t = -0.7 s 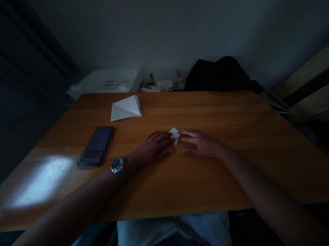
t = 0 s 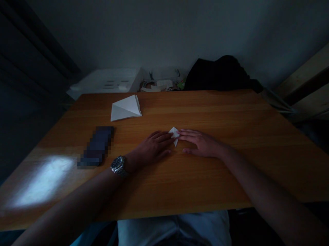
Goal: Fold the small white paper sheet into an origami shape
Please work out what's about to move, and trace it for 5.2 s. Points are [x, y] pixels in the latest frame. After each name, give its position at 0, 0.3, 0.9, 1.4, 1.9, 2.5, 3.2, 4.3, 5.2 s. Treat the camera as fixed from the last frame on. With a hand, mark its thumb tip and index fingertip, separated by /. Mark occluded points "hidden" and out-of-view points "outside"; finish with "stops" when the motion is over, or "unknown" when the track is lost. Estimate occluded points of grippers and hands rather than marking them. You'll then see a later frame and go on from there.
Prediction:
left hand: [171, 152]/[176, 140] [171, 152]/[177, 141] [170, 153]/[174, 146] [172, 154]/[178, 142] [171, 148]/[173, 139] [170, 149]/[173, 139] [170, 149]/[172, 142] [171, 148]/[173, 145] [169, 143]/[170, 143]
right hand: [183, 152]/[176, 139] [183, 151]/[176, 139] [185, 142]/[177, 134] [185, 141]/[177, 135] [184, 146]/[178, 140] [184, 146]/[177, 139] [180, 146]/[175, 142] [178, 146]/[175, 146] [178, 142]/[177, 144]

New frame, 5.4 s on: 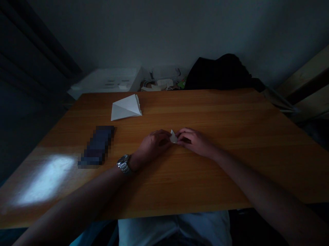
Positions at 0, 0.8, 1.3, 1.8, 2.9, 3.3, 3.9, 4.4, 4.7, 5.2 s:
left hand: [170, 144]/[170, 143] [169, 141]/[171, 139] [171, 141]/[173, 140] [172, 149]/[177, 142] [166, 149]/[174, 143] [167, 148]/[174, 142] [169, 149]/[177, 141] [169, 149]/[177, 142] [170, 149]/[177, 141] [169, 148]/[175, 137]
right hand: [178, 142]/[178, 144] [178, 141]/[178, 140] [177, 140]/[177, 141] [180, 137]/[178, 138] [186, 145]/[177, 143] [188, 145]/[178, 142] [187, 144]/[177, 142] [189, 144]/[181, 144] [187, 141]/[180, 141] [185, 142]/[178, 138]

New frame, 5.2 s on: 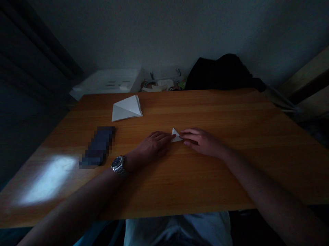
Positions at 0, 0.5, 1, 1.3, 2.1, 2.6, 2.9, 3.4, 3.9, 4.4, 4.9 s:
small white origami paper: [176, 136] [177, 136] [177, 139] [177, 140] [180, 146] [178, 143] [178, 143] [178, 145] stops
left hand: [169, 149]/[176, 137] [169, 150]/[175, 141] [169, 152]/[175, 148] [170, 154]/[177, 149] [172, 155]/[178, 151] [173, 157]/[179, 152] [174, 158]/[182, 149] [174, 153]/[178, 139] [172, 147]/[175, 145] [170, 147]/[174, 139] [170, 147]/[174, 138]
right hand: [186, 142]/[178, 139] [186, 144]/[180, 142] [186, 147]/[183, 147] [186, 146]/[184, 147] [185, 144]/[183, 141] [186, 138]/[181, 135] [184, 143]/[179, 139] [182, 145]/[177, 139] [182, 145]/[177, 139] [182, 145]/[177, 140] [183, 142]/[183, 143]

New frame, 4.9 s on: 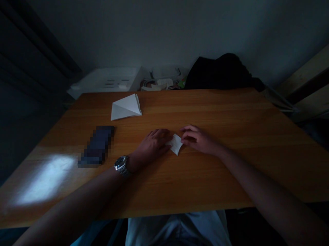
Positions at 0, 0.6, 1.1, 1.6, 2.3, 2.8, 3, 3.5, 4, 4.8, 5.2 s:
left hand: [169, 146]/[174, 137] [169, 146]/[175, 137] [171, 149]/[174, 147] [173, 151]/[175, 149] [173, 151]/[174, 149] [172, 150]/[174, 146] stops
right hand: [183, 141]/[183, 142] [183, 144]/[181, 146] [182, 150]/[180, 149] [182, 149]/[180, 149] [181, 151]/[180, 149] stops

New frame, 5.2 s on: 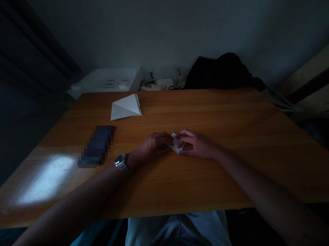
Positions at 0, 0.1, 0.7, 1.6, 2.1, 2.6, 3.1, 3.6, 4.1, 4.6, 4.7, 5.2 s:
left hand: [171, 149]/[174, 146] [171, 149]/[172, 145] [171, 147]/[172, 144] [170, 146]/[172, 142] [170, 147]/[173, 142] [171, 144]/[171, 142] [171, 146]/[171, 143] [170, 145]/[169, 144] [169, 145]/[171, 141] stops
right hand: [180, 153]/[179, 149] [180, 153]/[179, 149] [179, 153]/[178, 148] [177, 151]/[178, 148] [177, 150]/[178, 149] [177, 151]/[179, 151] [177, 150]/[178, 150] [178, 152]/[177, 145] [180, 146]/[178, 144] [180, 145]/[176, 143] [181, 144]/[175, 142] [182, 142]/[174, 140]

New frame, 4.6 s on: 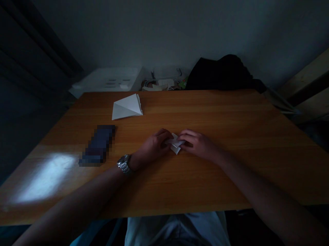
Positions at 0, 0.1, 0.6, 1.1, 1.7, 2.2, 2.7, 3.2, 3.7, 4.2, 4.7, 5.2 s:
left hand: [171, 145]/[174, 140] [169, 147]/[174, 139] [170, 143]/[172, 140] [171, 141]/[170, 142] [170, 141]/[168, 142] [168, 144]/[168, 142] [172, 135]/[171, 130] [171, 136]/[170, 134] [169, 142]/[166, 143] [171, 145]/[172, 137] [174, 140]/[177, 135] [174, 133]/[174, 133]
right hand: [180, 146]/[176, 143] [181, 145]/[176, 142] [182, 142]/[175, 140] [179, 142]/[180, 143] [178, 143]/[183, 144] [177, 143]/[180, 143] [177, 143]/[178, 141] [178, 145]/[182, 146] [180, 147]/[183, 147] [184, 145]/[180, 140] [181, 138]/[179, 136] [180, 134]/[178, 133]

